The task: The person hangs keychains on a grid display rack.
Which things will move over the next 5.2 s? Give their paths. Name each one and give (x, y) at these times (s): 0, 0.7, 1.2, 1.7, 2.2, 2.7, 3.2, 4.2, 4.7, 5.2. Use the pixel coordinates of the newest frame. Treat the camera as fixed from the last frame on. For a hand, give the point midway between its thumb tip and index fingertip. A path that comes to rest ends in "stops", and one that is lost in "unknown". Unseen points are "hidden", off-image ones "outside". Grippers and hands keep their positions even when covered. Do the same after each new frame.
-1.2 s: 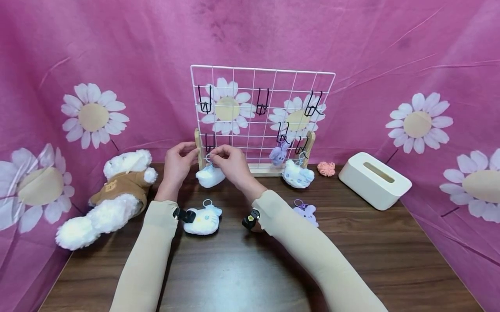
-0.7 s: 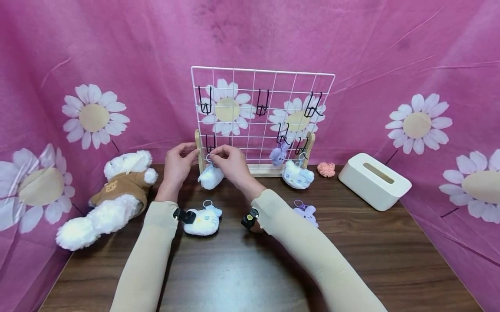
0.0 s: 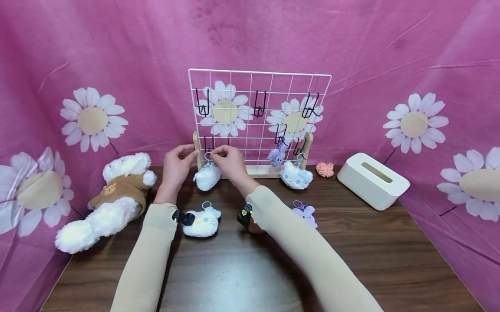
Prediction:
right hand: (214, 154) (215, 152) (232, 159) (270, 171) (301, 181) (302, 197) (304, 202) (304, 206) (305, 205) (306, 202)

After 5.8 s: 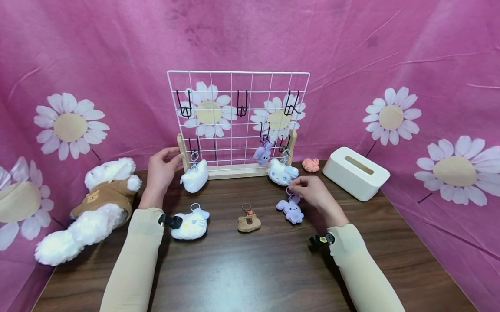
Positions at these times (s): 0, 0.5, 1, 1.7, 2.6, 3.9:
purple bunny plush keychain: (292, 211) (291, 205) (289, 198) (290, 180) (291, 168) (294, 140)
right hand: (295, 189) (298, 183) (301, 178) (304, 166) (307, 147) (312, 114)

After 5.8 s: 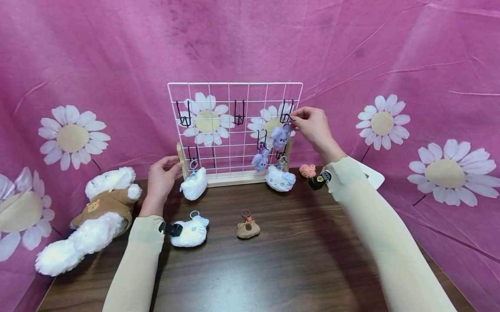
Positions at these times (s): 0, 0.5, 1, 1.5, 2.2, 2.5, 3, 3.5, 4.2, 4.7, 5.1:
right hand: (297, 116) (297, 115) (299, 124) (292, 141) (277, 169) (269, 180) (258, 197) (252, 206) (249, 214) stops

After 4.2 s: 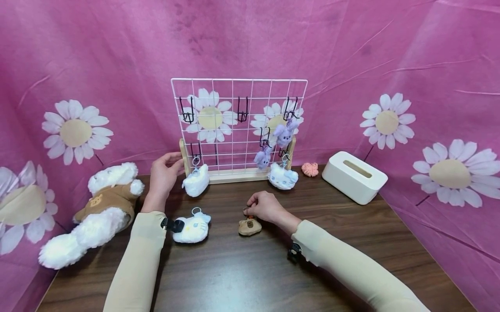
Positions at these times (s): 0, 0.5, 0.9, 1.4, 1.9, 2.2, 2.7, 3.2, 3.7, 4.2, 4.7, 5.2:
brown capybara plush keychain: (250, 227) (249, 226) (250, 225) (250, 223) (249, 220) (246, 208) (248, 203) (249, 197) (248, 188) (247, 175) (247, 162) (246, 152)
right hand: (251, 212) (251, 212) (253, 210) (252, 204) (252, 200) (252, 196) (254, 192) (253, 183) (254, 169) (253, 154) (252, 141) (253, 126)

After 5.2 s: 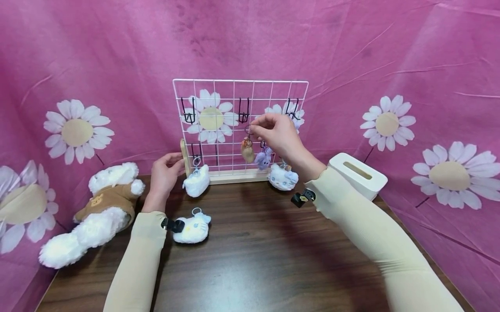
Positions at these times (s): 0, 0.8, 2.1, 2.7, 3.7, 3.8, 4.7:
brown capybara plush keychain: (248, 153) (248, 145) (240, 137) stops
right hand: (254, 127) (253, 119) (252, 115) (252, 117) (234, 148) (232, 151) (210, 187)

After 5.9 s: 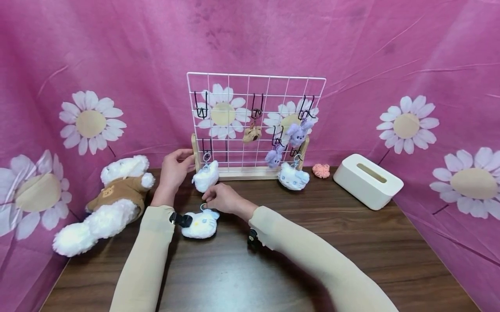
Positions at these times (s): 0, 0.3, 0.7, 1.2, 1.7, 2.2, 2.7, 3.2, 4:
right hand: (206, 206) (207, 208) (207, 209) (207, 209) (207, 209) (205, 203) (206, 200) (203, 199) (203, 194)

